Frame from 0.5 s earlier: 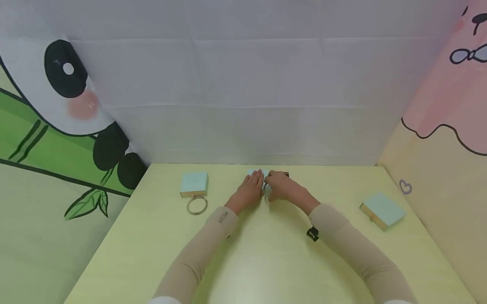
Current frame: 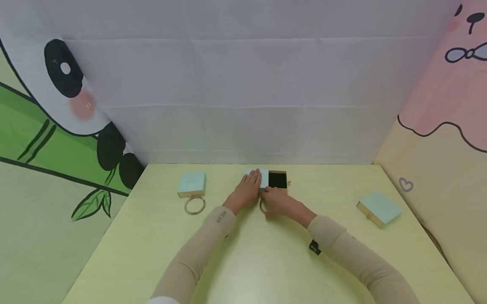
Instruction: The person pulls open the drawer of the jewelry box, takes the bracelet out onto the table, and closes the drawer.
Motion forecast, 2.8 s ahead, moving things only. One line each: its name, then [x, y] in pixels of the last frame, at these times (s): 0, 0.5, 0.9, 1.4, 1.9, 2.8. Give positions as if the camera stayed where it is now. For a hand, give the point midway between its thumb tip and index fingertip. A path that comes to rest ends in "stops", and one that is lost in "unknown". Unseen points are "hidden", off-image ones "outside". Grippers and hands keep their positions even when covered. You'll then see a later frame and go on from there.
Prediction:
right hand: [256, 205] [255, 203] [282, 179] [284, 181] [272, 181] [264, 180]

